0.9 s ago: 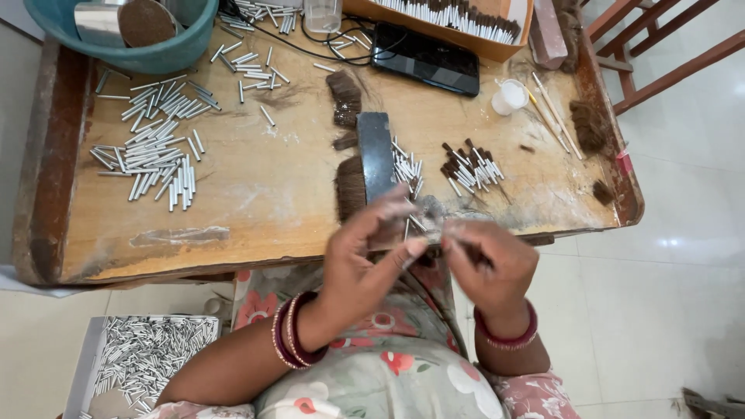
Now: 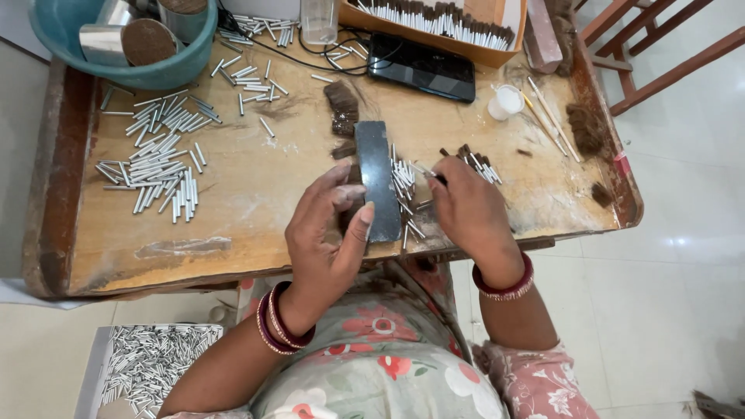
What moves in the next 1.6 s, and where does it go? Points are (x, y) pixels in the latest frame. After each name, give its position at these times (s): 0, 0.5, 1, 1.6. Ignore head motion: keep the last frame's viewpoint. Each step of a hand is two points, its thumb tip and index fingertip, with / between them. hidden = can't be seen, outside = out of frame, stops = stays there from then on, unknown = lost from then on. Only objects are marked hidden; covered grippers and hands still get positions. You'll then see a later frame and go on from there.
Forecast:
small silver metal tube: hidden hidden (413, 233) (420, 262)
small tuft of brown bristles: hidden (358, 228) (391, 222) (410, 251)
left hand: (368, 206)/(359, 189) (386, 219)/(389, 212) (389, 224)/(387, 229) (402, 256)/(404, 252)
right hand: (433, 182)/(438, 174) (413, 245)/(435, 192) (421, 240)/(425, 235) (425, 269)/(429, 260)

